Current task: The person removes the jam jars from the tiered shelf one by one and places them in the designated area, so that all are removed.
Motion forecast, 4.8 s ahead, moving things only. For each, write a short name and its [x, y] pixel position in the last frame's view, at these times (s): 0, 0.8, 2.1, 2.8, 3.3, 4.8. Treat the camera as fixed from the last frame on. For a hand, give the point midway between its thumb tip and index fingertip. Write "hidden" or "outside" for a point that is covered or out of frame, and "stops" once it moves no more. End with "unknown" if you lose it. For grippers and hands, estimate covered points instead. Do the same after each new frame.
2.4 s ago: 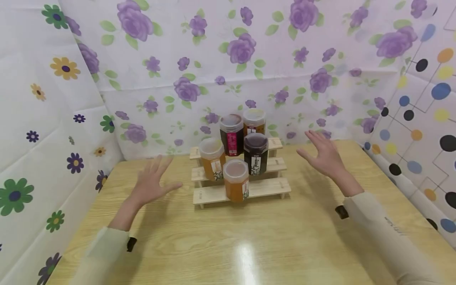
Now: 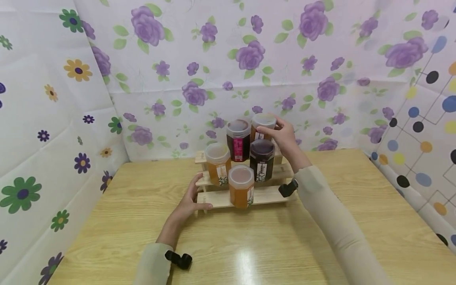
amber-brown jam jar: [264, 127] [298, 125] [298, 148] stops
right hand: [259, 121] [296, 111] [294, 137] [294, 119] [258, 118] [231, 125]

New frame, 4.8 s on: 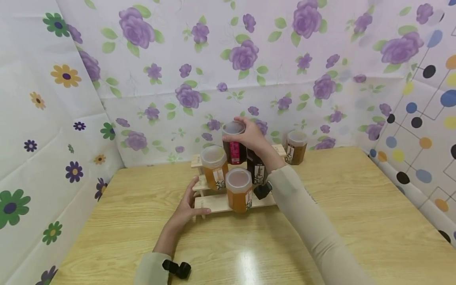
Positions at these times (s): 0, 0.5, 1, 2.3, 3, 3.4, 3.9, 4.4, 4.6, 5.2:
dark red jam jar with pink label: [234, 143] [237, 140] [240, 129] [323, 147] [315, 146] [317, 145] [317, 141] stops
right hand: [226, 127] [230, 123] [236, 113] [318, 133] [316, 135] [316, 134] [317, 127] [271, 146] [265, 145] [253, 150]

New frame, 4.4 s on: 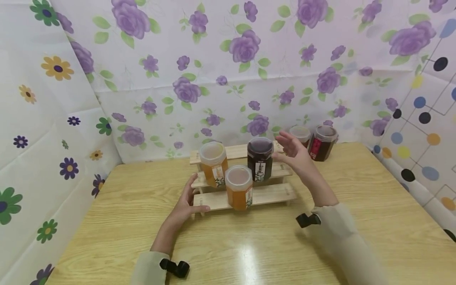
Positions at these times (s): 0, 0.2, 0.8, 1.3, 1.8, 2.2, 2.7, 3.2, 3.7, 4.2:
dark purple jam jar with white label: [260, 159] [260, 159] [260, 159] [260, 159] [262, 157] [278, 155] [305, 149] [308, 151] [307, 157] [305, 158]
right hand: [273, 142] [266, 141] [254, 146] [252, 146] [256, 143] [273, 140] [302, 132] [303, 135] [302, 141] [301, 143]

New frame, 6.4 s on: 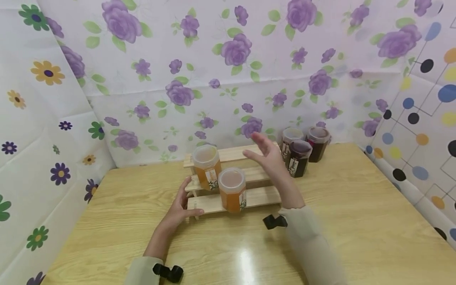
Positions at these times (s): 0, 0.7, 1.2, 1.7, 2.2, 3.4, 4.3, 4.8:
yellow-orange jam jar: [207, 166] [207, 166] [207, 167] [207, 168] [207, 168] [262, 145] [305, 156] [329, 158]
right hand: [246, 141] [208, 145] [201, 152] [200, 154] [200, 153] [261, 129] [303, 138] [329, 139]

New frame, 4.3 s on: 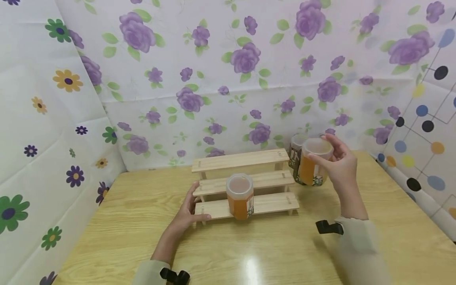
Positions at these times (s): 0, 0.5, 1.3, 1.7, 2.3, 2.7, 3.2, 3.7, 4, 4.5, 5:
yellow-orange jam jar: [314, 162] [339, 165] [334, 169] [331, 166] stops
orange jam jar: [240, 196] [240, 196] [240, 196] [240, 196] [240, 196] [240, 196] [240, 196] [240, 196] [240, 196] [249, 190] [284, 167]
right hand: [312, 144] [338, 145] [333, 154] [330, 152] [335, 144] [305, 141] [250, 169] [234, 183] [234, 184] [244, 176] [283, 151]

